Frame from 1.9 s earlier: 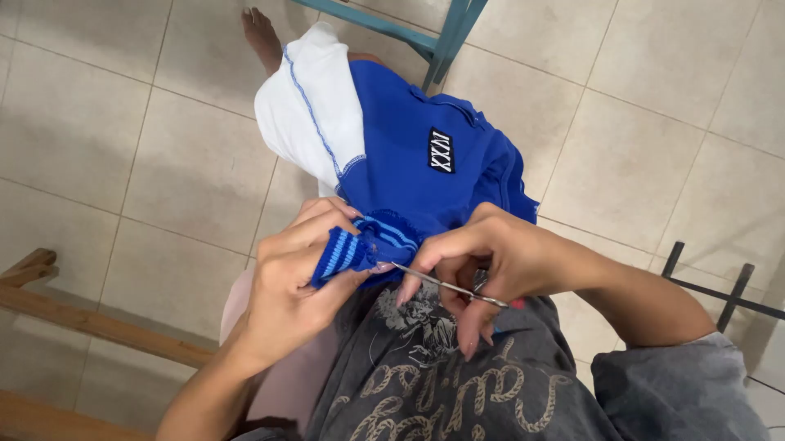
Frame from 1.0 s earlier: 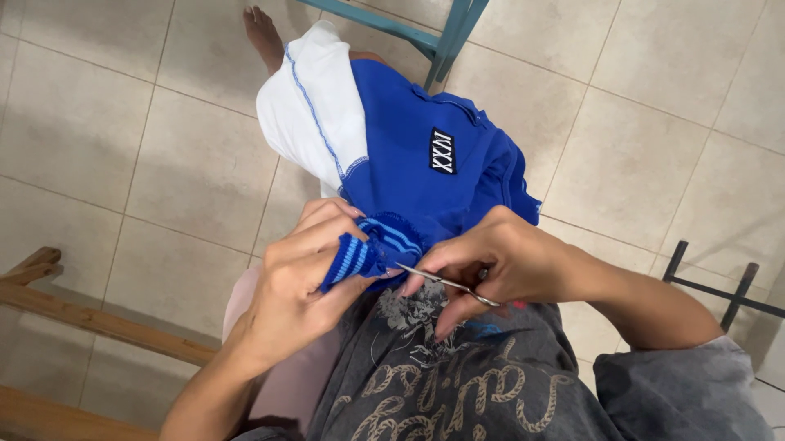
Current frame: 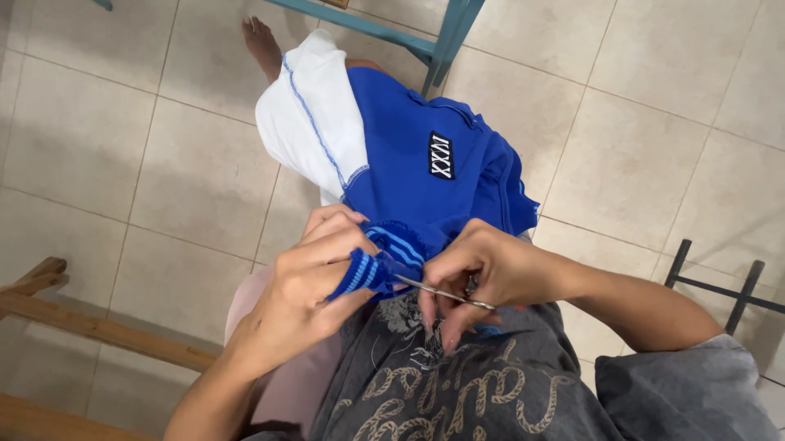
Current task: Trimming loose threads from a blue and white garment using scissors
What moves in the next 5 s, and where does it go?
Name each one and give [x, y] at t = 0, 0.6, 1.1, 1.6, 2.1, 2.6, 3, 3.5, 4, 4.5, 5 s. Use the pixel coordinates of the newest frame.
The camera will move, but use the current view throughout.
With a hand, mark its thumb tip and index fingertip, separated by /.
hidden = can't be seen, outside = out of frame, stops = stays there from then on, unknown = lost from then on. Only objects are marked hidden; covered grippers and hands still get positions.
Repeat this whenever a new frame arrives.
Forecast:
blue and white garment: [392, 172] [393, 175] [389, 165] [393, 160] [387, 157] [394, 169] [395, 167] [394, 169] [398, 170] stops
small metal scissors: [444, 293] [478, 230] [436, 205] [437, 219] [434, 195] [488, 182] [453, 288] [456, 288] [450, 288] stops
left hand: [388, 277]/[376, 288] [383, 271]/[402, 266] [352, 247]/[355, 245] [394, 245]/[374, 236] [379, 254]/[388, 259] [377, 250]/[395, 264] [384, 255]/[396, 269] [382, 256]/[395, 270] [387, 265]/[403, 276] [394, 266]/[399, 277] [395, 267]/[410, 280]
right hand: [446, 357]/[437, 330] [454, 287]/[448, 268] [393, 233]/[428, 206] [391, 227]/[427, 223] [401, 215]/[401, 189] [449, 234]/[440, 140] [467, 358]/[410, 303] [471, 351]/[401, 299] [449, 349]/[413, 305] [442, 344]/[439, 313] [440, 345]/[433, 311]

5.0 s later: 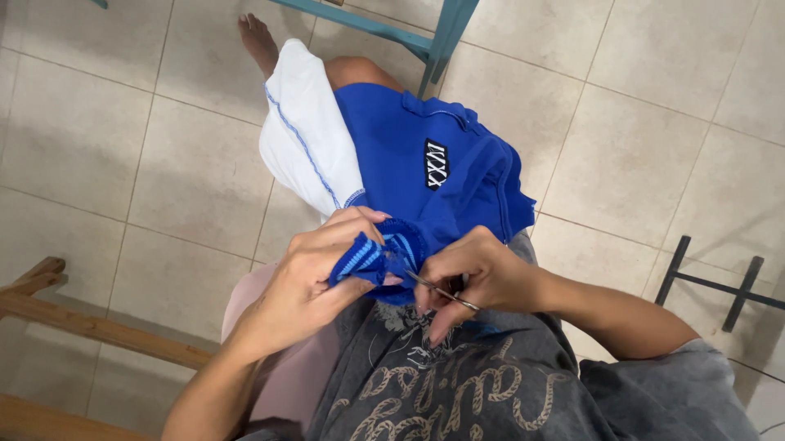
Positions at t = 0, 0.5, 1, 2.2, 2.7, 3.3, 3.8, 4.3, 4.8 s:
small metal scissors: [443, 292] [449, 295] [443, 295] [450, 298] [446, 295] [443, 298] [450, 306] [449, 305] [444, 298]
left hand: [386, 271]/[402, 284] [389, 278]/[405, 286] [390, 277]/[404, 288] [391, 277]/[402, 287] [393, 278]/[407, 286] [401, 283]/[393, 291] [387, 276]/[384, 290] [388, 277]/[393, 293] [391, 280]/[394, 295]
right hand: [435, 348]/[427, 314] [448, 354]/[433, 328] [426, 341]/[432, 319] [457, 359]/[435, 327] [429, 344]/[434, 322] [434, 353]/[435, 331] [456, 365]/[434, 334] [449, 365]/[431, 332] [440, 357]/[434, 329]

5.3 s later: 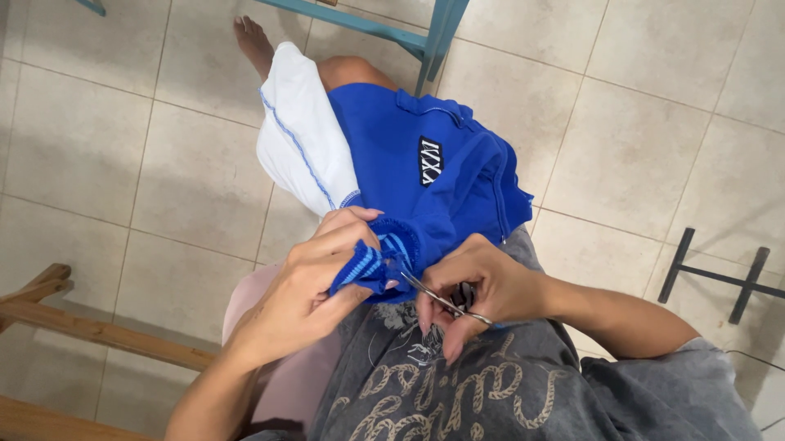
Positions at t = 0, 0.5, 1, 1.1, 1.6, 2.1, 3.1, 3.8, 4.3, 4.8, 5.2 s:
blue and white garment: [389, 172] [389, 170] [390, 170] [389, 170] [390, 172] [390, 171] [382, 173] [399, 188] [390, 200] [391, 203] [385, 200]
small metal scissors: [445, 301] [445, 302] [445, 302] [444, 301] [465, 282] [477, 255] [466, 258] [593, 225] [566, 328] [545, 280] [498, 264]
left hand: [383, 275]/[392, 292] [378, 266]/[389, 286] [379, 268]/[390, 285] [383, 268]/[391, 283] [384, 271]/[397, 286] [377, 272]/[391, 286] [319, 256]/[324, 262] [486, 288]/[462, 244] [480, 301]/[471, 296] [460, 307]/[448, 278] [428, 272]/[417, 252]
right hand: [450, 361]/[431, 329] [443, 364]/[429, 330] [444, 363]/[431, 327] [443, 360]/[427, 325] [463, 343]/[440, 308] [464, 305]/[442, 283] [394, 246]/[388, 198] [539, 265]/[539, 205] [485, 285]/[475, 273] [501, 280]/[481, 265] [427, 254]/[439, 239]

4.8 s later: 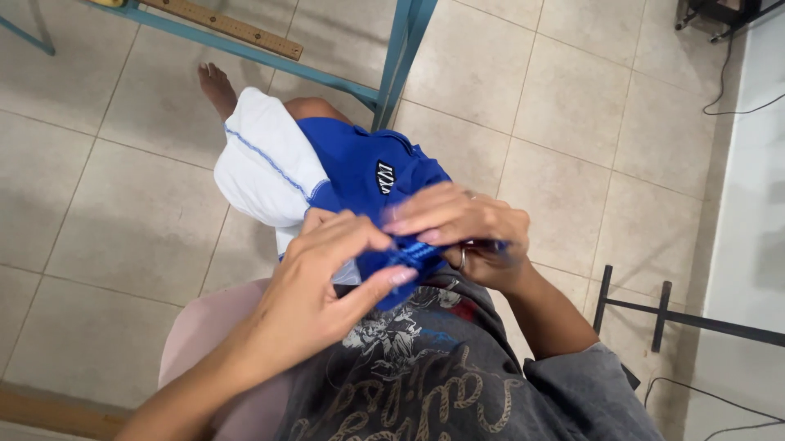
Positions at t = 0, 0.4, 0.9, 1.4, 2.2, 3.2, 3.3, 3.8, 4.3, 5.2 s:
blue and white garment: [351, 190] [346, 187] [342, 189] [336, 183] stops
small metal scissors: [478, 247] [442, 243] [448, 238] [416, 208] [462, 289] [426, 300] [426, 300] [425, 299] [422, 302] [407, 240]
left hand: [412, 280]/[401, 262] [383, 248]/[374, 228] [382, 271]/[380, 255] [375, 274]/[378, 265] [356, 255]/[375, 256] [354, 259]/[376, 258] [354, 257]/[376, 259] [358, 262]/[377, 261] [361, 268]/[381, 264] [348, 262]/[343, 261]
right hand: [444, 251]/[427, 239] [382, 241]/[392, 222] [391, 249]/[401, 221] [369, 240]/[375, 210] [447, 368]/[410, 265] [444, 368]/[371, 313] [441, 370]/[371, 314] [420, 361]/[372, 317] [412, 365]/[386, 331] [374, 294]/[382, 245]

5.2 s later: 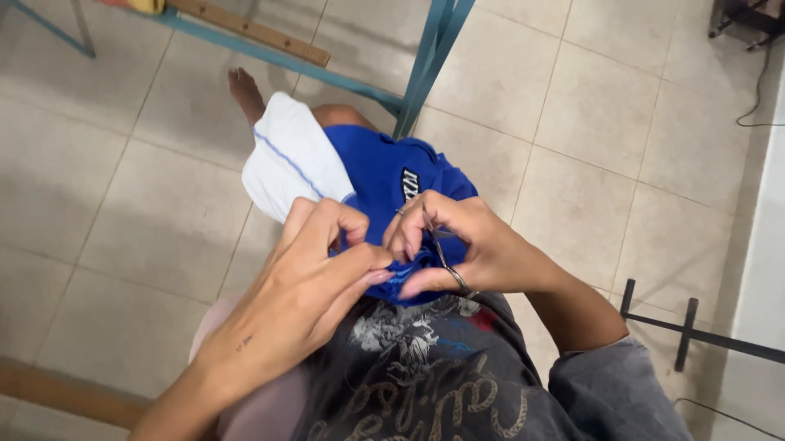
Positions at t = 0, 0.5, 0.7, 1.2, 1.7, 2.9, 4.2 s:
blue and white garment: [374, 190] [372, 188] [373, 188] [371, 181] [373, 185] [375, 188] [386, 204]
small metal scissors: [439, 249] [456, 232] [447, 240] [419, 210] [431, 287] [431, 286] [470, 343]
left hand: [380, 268]/[375, 268] [387, 259]/[386, 271] [403, 278]/[394, 262] [401, 265]/[405, 265] [384, 250]/[397, 244] [391, 265]/[399, 258] [398, 319]/[376, 268]
right hand: [403, 301]/[414, 253] [416, 252]/[436, 235] [412, 265]/[424, 246] [403, 242]/[391, 213] [424, 352]/[391, 287] [412, 341]/[395, 303] [419, 328]/[440, 328]

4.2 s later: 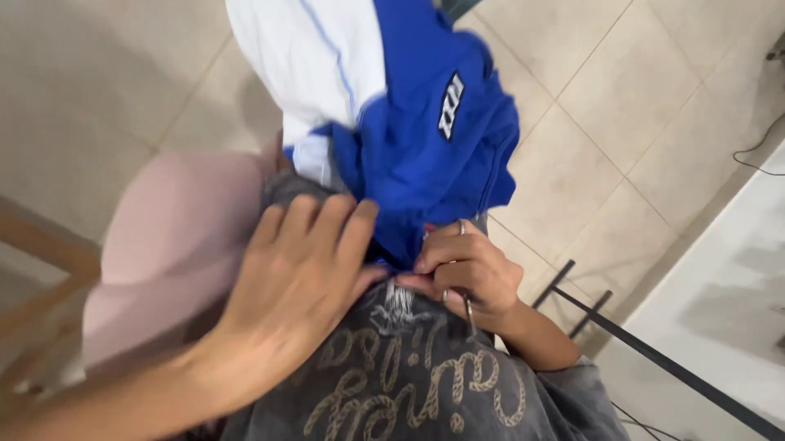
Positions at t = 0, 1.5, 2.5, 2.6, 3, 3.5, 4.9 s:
blue and white garment: [392, 129] [358, 161] [362, 162] stops
small metal scissors: [467, 309] [405, 275] [404, 279] [405, 276] [401, 286] [403, 285] [454, 241]
left hand: [383, 267]/[368, 206] [360, 249]/[373, 247] [354, 250]/[375, 249] [357, 251]/[377, 250] [353, 249]/[369, 248] [352, 247]/[368, 246] [354, 246]/[365, 237]
right hand: [411, 284]/[435, 286] [373, 308]/[402, 266] [374, 324]/[386, 289] [374, 315]/[389, 293] [373, 330]/[385, 293] [376, 324]/[399, 290] [405, 236]/[415, 237]

